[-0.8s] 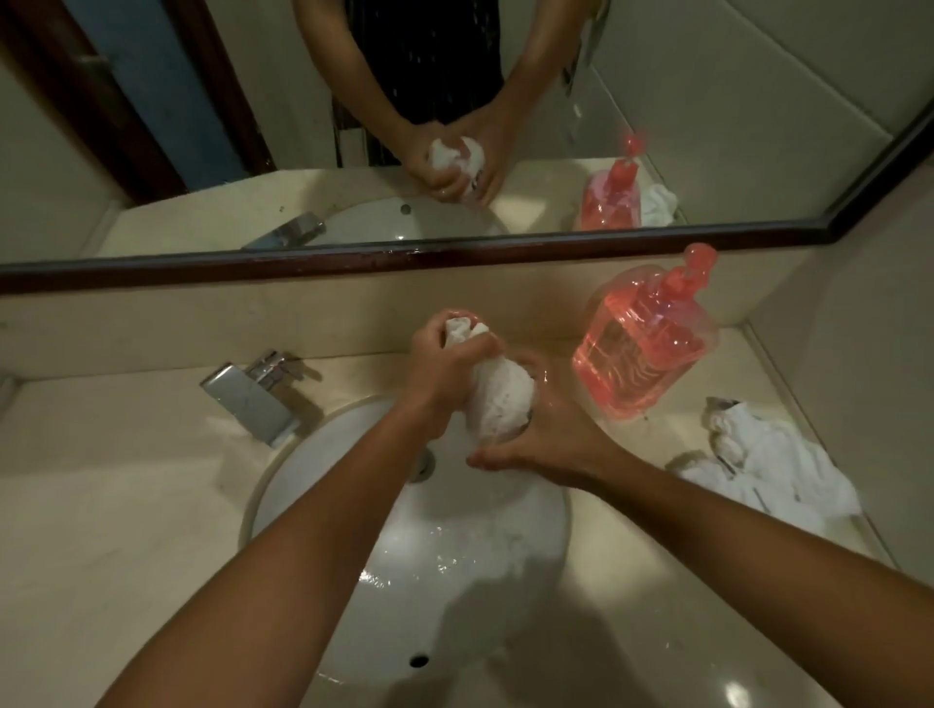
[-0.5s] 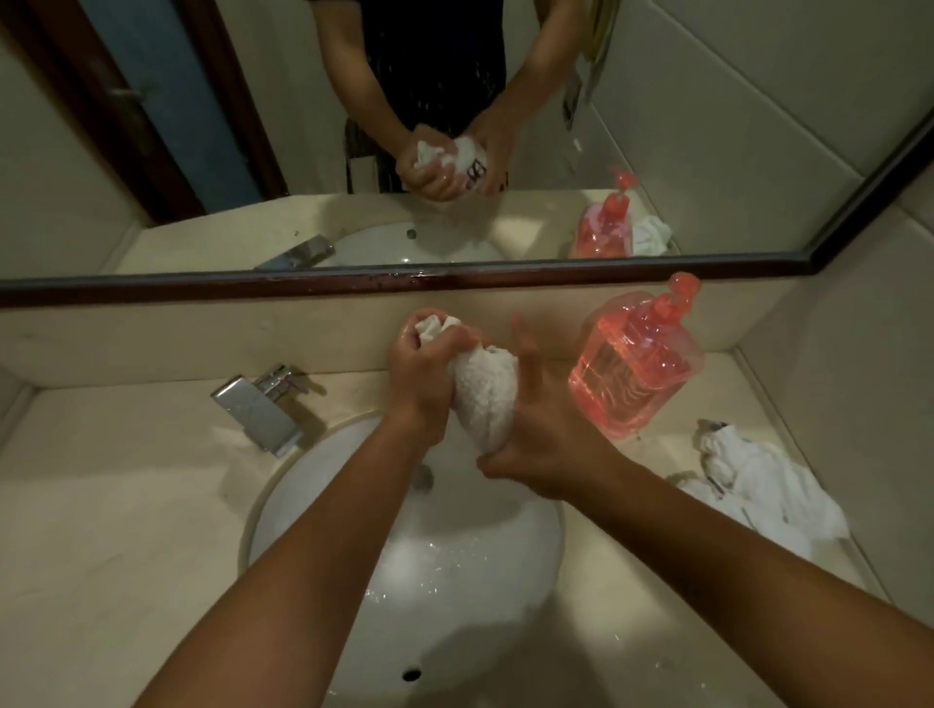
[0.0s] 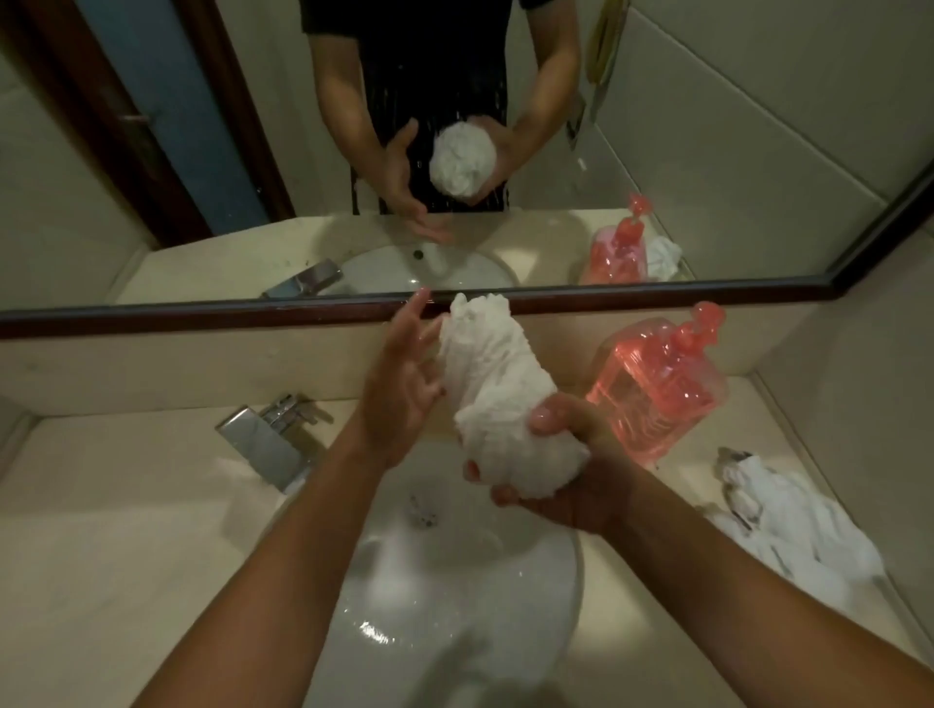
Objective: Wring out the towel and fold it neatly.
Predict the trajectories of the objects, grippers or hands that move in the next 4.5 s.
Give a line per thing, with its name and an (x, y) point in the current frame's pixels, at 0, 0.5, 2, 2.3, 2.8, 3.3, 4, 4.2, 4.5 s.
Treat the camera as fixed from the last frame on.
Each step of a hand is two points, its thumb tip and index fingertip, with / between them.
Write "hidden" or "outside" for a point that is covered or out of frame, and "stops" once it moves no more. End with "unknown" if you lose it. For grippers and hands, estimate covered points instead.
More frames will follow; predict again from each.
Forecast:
white towel with purple flower emblem: (505, 397) (510, 421) (517, 402) (527, 427) (541, 448) (508, 423) (539, 395) (555, 404) (555, 438)
left hand: (433, 306)/(440, 295) (500, 336)/(482, 333) (523, 292)/(515, 332) (483, 301)/(523, 270) (536, 315)/(530, 315) (512, 354)/(513, 351) (527, 321)/(504, 323) (524, 285)/(515, 314) (524, 337)/(546, 296)
right hand: (511, 435)/(451, 427) (550, 419)/(461, 433) (518, 485)/(515, 418) (560, 450)/(457, 450) (569, 530)/(490, 469) (482, 481)/(485, 444) (527, 479)/(549, 345) (548, 481)/(544, 411) (585, 465)/(494, 468)

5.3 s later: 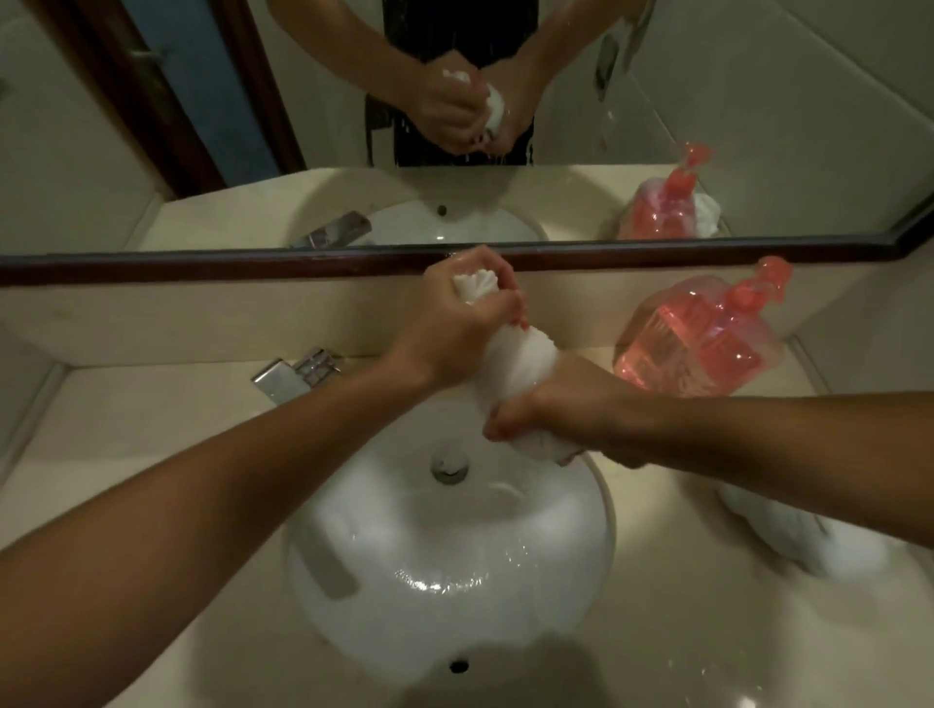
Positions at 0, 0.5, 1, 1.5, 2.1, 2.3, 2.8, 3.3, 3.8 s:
white towel with purple flower emblem: (514, 365) (537, 335) (566, 349) (593, 349) (560, 395) (545, 372) (547, 367) (653, 363) (786, 519)
left hand: (519, 301)/(513, 299) (537, 280)/(538, 282) (557, 270)/(547, 266) (576, 225)/(584, 212) (568, 312)/(542, 310) (536, 309)/(525, 303) (546, 309)/(538, 308) (647, 265)/(605, 282) (779, 427)/(739, 434)
right hand: (488, 431)/(493, 399) (506, 385)/(516, 372) (536, 471)/(605, 262) (631, 411)/(534, 386) (549, 475)/(534, 417) (518, 441)/(535, 397) (518, 413)/(560, 375) (690, 341)/(675, 356) (864, 496)/(817, 507)

